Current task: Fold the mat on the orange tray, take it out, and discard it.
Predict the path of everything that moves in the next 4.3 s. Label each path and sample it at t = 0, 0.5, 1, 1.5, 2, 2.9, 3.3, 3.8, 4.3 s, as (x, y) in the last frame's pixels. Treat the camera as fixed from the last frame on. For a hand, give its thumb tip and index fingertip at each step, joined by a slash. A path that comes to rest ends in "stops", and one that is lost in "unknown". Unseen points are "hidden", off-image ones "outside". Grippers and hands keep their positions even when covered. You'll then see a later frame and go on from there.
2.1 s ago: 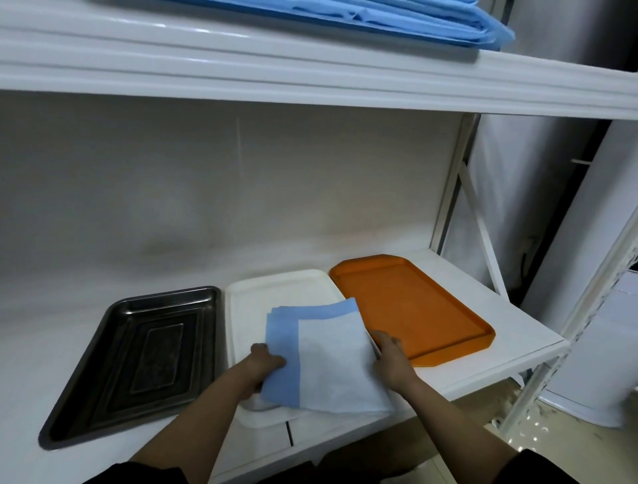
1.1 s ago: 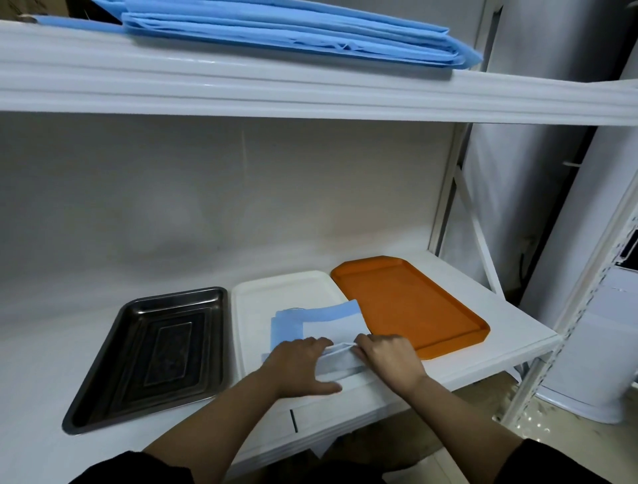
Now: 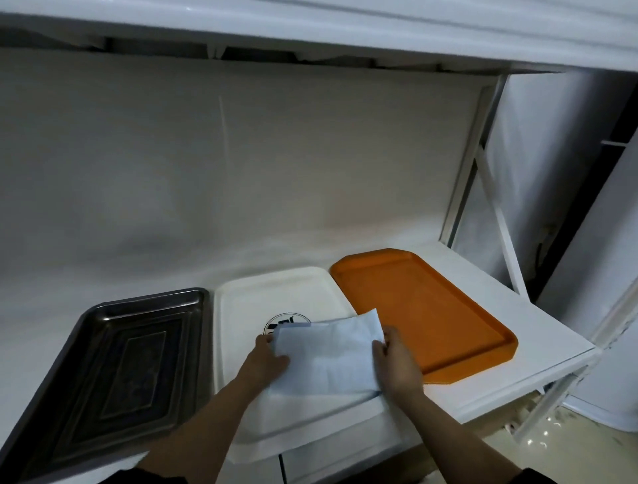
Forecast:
blue and white mat: (328, 356) (330, 357) (330, 353) (327, 355) (331, 350) (315, 376) (316, 372) (313, 354) (315, 358)
left hand: (295, 355)/(276, 342) (319, 369)/(311, 342) (344, 371)/(327, 337) (319, 373)/(323, 351) (318, 376)/(318, 336) (296, 410)/(298, 386) (289, 395)/(283, 400) (276, 352)/(268, 367) (295, 356)/(295, 339)
right hand: (376, 336)/(378, 328) (348, 353)/(352, 324) (372, 334)/(383, 320) (355, 336)/(358, 330) (355, 353)/(362, 349) (339, 400)/(342, 355) (343, 387)/(337, 389) (342, 348)/(347, 356) (348, 338)/(349, 332)

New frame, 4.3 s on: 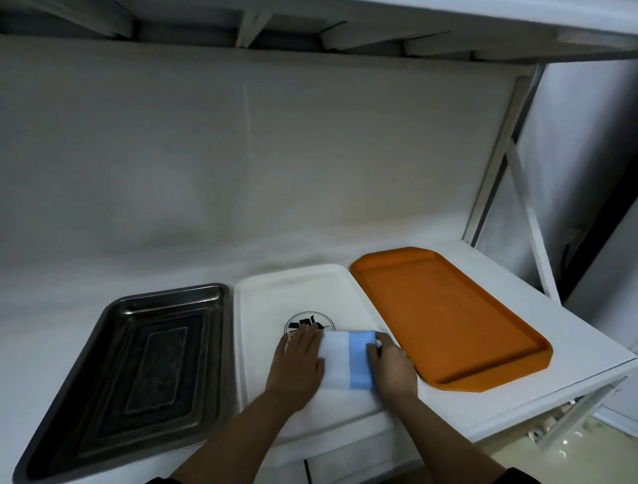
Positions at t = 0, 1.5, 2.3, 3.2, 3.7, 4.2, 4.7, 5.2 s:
blue and white mat: (339, 359) (326, 351) (333, 355) (364, 367) (410, 442) outside outside outside
left hand: (319, 357)/(318, 339) (315, 354)/(297, 341) (313, 346)/(318, 353) (339, 375)/(345, 355) (372, 426)/(379, 425) outside outside outside
right hand: (374, 340)/(373, 333) (318, 369)/(320, 340) (322, 396)/(326, 363) (363, 373)/(352, 354) (429, 443)/(441, 421) outside outside outside

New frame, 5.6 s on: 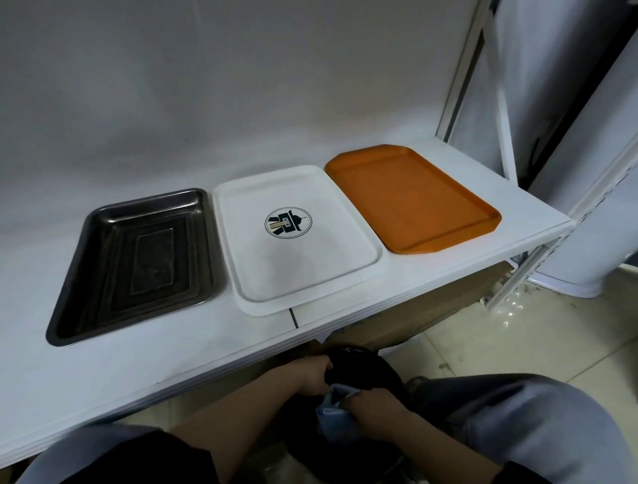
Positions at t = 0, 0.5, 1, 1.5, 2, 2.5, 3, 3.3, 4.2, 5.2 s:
blue and white mat: (338, 415) (347, 415) (352, 413) stops
black trash bag with blue drawstrings: (345, 411) (343, 409) (347, 390) (341, 393) (340, 391) (334, 397) (336, 382) (330, 373) (338, 402) (349, 440)
left hand: (328, 384)/(328, 360) (329, 387)/(327, 364) (316, 372)/(316, 357) (314, 380)/(307, 380) (311, 374)/(305, 375) (316, 375)/(314, 371) (316, 371)/(315, 360) (324, 364)/(320, 338) (312, 367)/(311, 346) (296, 408)/(291, 396)
right hand: (350, 414)/(340, 399) (368, 418)/(362, 406) (394, 362)/(401, 371) (394, 369)/(392, 385) (403, 368)/(400, 363) (384, 351)/(384, 352) (379, 340)/(383, 343) (365, 339)/(359, 340) (387, 360)/(387, 352) (389, 437)/(427, 411)

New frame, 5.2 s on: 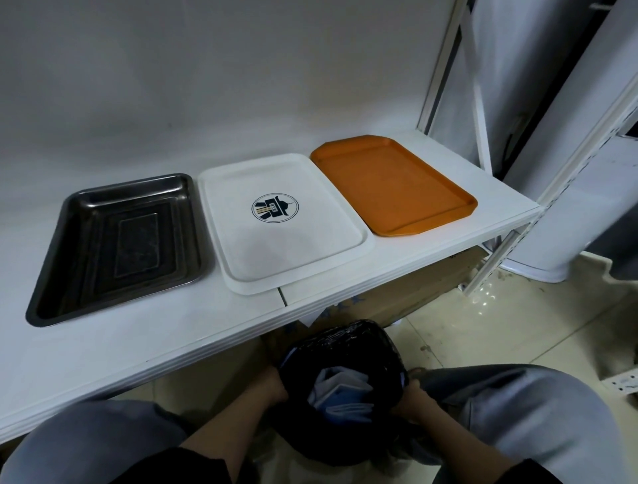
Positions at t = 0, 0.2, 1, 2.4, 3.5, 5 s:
black trash bag with blue drawstrings: (341, 391) (342, 392) (346, 377) (353, 392) (358, 397) (344, 398)
left hand: (285, 387)/(280, 377) (288, 377)/(287, 377) (268, 354)/(266, 347) (341, 370)/(321, 328) (369, 349)/(367, 327) (304, 350)/(305, 356)
right hand: (375, 409)/(410, 385) (396, 397)/(404, 388) (418, 357)/(427, 359) (387, 291)/(391, 306) (414, 280)/(415, 296) (327, 351)/(321, 334)

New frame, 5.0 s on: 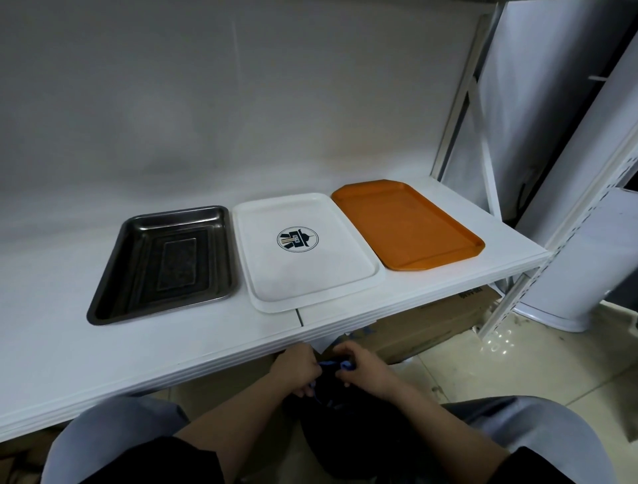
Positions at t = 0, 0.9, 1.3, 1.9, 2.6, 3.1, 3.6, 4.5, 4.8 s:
left hand: (315, 369)/(316, 374) (326, 354)/(331, 360) (331, 355)/(329, 355) (329, 405)/(332, 351) (334, 385)/(334, 381) (366, 379)/(359, 355) (367, 343)/(365, 356) (355, 322)/(354, 322) (358, 324)/(362, 321)
right hand: (336, 373)/(332, 356) (335, 362)/(331, 353) (337, 368)/(328, 364) (337, 344)/(336, 351) (364, 341)/(349, 327) (366, 336)/(358, 325) (374, 331)/(374, 320) (359, 327)/(356, 333) (359, 332)/(357, 340)

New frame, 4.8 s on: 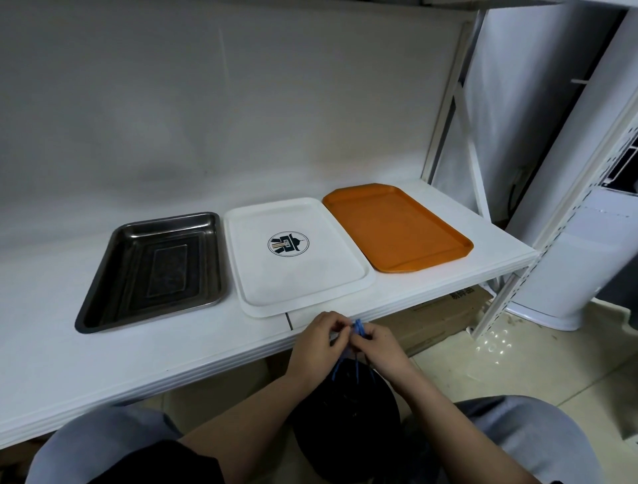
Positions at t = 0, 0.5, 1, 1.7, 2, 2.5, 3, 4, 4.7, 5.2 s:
left hand: (346, 326)/(350, 323) (362, 382)/(360, 375) (363, 377)/(355, 379) (369, 381)/(361, 384) (369, 385)/(360, 381) (367, 378)/(365, 365) (365, 365)/(359, 373) (350, 353)/(358, 362) (371, 359)/(375, 375) (362, 352)/(367, 370)
right hand: (347, 333)/(345, 342) (353, 322)/(352, 341) (378, 314)/(395, 329) (377, 308)/(389, 332) (382, 308)/(403, 323) (384, 298)/(401, 317) (380, 305)/(377, 313) (393, 298)/(392, 310) (360, 309)/(356, 300) (367, 366)/(364, 354)

